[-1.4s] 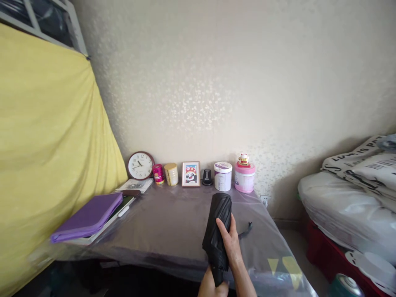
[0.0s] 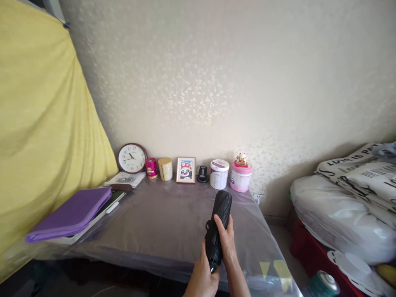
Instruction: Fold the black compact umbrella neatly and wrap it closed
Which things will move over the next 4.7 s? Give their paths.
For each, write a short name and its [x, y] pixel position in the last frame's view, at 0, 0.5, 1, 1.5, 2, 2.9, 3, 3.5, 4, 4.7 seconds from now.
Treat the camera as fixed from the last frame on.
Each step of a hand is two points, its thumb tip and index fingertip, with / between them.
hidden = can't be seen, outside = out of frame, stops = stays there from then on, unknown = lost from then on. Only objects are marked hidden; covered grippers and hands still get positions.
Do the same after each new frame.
black compact umbrella: [218, 228] [223, 225] [226, 227] [223, 224] [221, 222] [213, 224] [211, 226] [210, 225] [210, 227] [207, 230]
left hand: [218, 269]/[206, 238] [231, 259]/[224, 238] [225, 260]/[218, 233] [214, 263]/[208, 230] [214, 265]/[209, 231] [208, 246]/[206, 221] [207, 248]/[207, 223] [206, 248]/[208, 226] [204, 252]/[207, 230] [194, 259]/[197, 230]
right hand: [217, 216]/[223, 210] [226, 214]/[224, 212] [226, 214]/[227, 213] [220, 215]/[224, 213] [217, 215]/[221, 212] [213, 220]/[225, 210] [213, 222]/[220, 212] [217, 228]/[214, 226] [208, 222]/[206, 223] [208, 221]/[204, 219]

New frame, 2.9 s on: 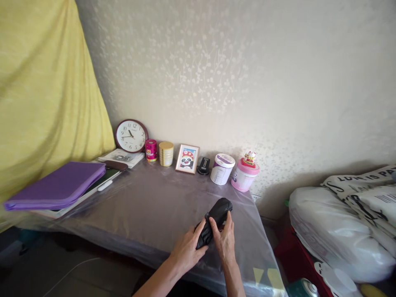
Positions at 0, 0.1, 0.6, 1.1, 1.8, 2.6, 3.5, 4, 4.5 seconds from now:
black compact umbrella: [212, 224] [210, 225] [208, 224] [208, 226] [205, 229] [206, 227] [208, 228] [206, 227] [200, 220]
left hand: [204, 247]/[205, 219] [202, 247]/[205, 221] [201, 247]/[206, 225] [198, 251]/[204, 228] [187, 257]/[194, 227] [186, 257]/[199, 228] [187, 258]/[198, 229] [183, 249]/[191, 224] [175, 243]/[189, 220]
right hand: [213, 220]/[226, 210] [212, 222]/[220, 212] [216, 230]/[213, 226] [207, 222]/[205, 222] [208, 221]/[203, 217] [205, 225]/[198, 213] [240, 238]/[237, 235] [241, 240]/[236, 237] [240, 243]/[235, 238]

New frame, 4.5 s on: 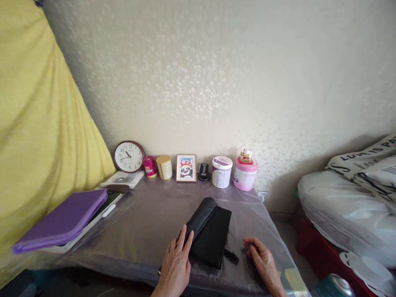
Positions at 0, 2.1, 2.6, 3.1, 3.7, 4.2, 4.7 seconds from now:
black compact umbrella: [204, 229] [220, 229] [224, 235] [231, 243] stops
left hand: [182, 258]/[193, 231] [215, 259]/[213, 247] [209, 268]/[209, 243] [207, 270]/[211, 238] [203, 274]/[213, 244] [207, 281]/[212, 253] [213, 277]/[223, 246]
right hand: [249, 246]/[245, 242] [254, 252]/[255, 257] unknown

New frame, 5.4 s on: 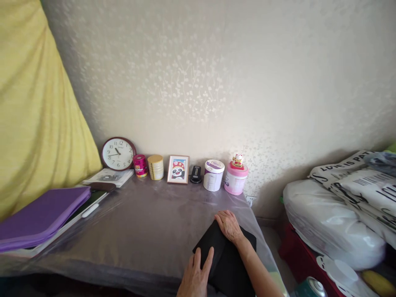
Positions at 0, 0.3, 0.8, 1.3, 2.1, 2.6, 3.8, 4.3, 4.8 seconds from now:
black compact umbrella: [218, 249] [220, 249] [221, 244] [219, 243] [217, 241] [217, 240] [218, 234] stops
left hand: [193, 278]/[210, 248] [193, 280]/[210, 247] [195, 270]/[206, 241] [195, 273]/[205, 242] [200, 268]/[202, 248] [213, 267]/[213, 241] [207, 265]/[209, 236] [210, 277]/[209, 236] [207, 285]/[208, 237]
right hand: [217, 216]/[215, 220] [229, 212]/[226, 211] [248, 240]/[249, 240] unknown

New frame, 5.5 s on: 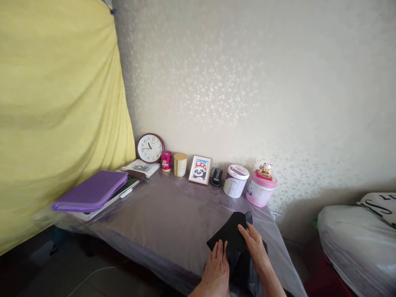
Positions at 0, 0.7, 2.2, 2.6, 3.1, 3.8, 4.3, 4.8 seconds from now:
left hand: [229, 288]/[225, 245] [216, 282]/[215, 249] [221, 276]/[226, 245] [217, 285]/[226, 245] [216, 279]/[224, 244] [216, 284]/[224, 245] [217, 282]/[222, 249] [217, 272]/[216, 250]
right hand: [240, 226]/[239, 220] [227, 224]/[229, 219] [238, 214]/[234, 212] [253, 229]/[251, 223] [271, 259]/[268, 259] [251, 227]/[247, 224] [232, 218]/[233, 215] [226, 219]/[225, 217]

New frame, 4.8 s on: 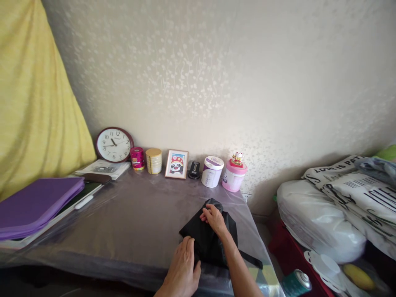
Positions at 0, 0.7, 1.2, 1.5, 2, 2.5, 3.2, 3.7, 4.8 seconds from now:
left hand: [197, 260]/[195, 239] [205, 258]/[206, 231] [194, 271]/[203, 231] [194, 269]/[202, 230] [194, 267]/[202, 230] [194, 263]/[200, 229] [193, 265]/[200, 229] [195, 267]/[198, 234] [202, 257]/[205, 233]
right hand: [204, 208]/[203, 206] [204, 222]/[198, 221] [208, 204]/[204, 205] [215, 201]/[212, 198] [224, 208]/[223, 204] [238, 228]/[235, 231] [230, 216]/[226, 218] [210, 204]/[211, 201] [200, 219]/[194, 219]

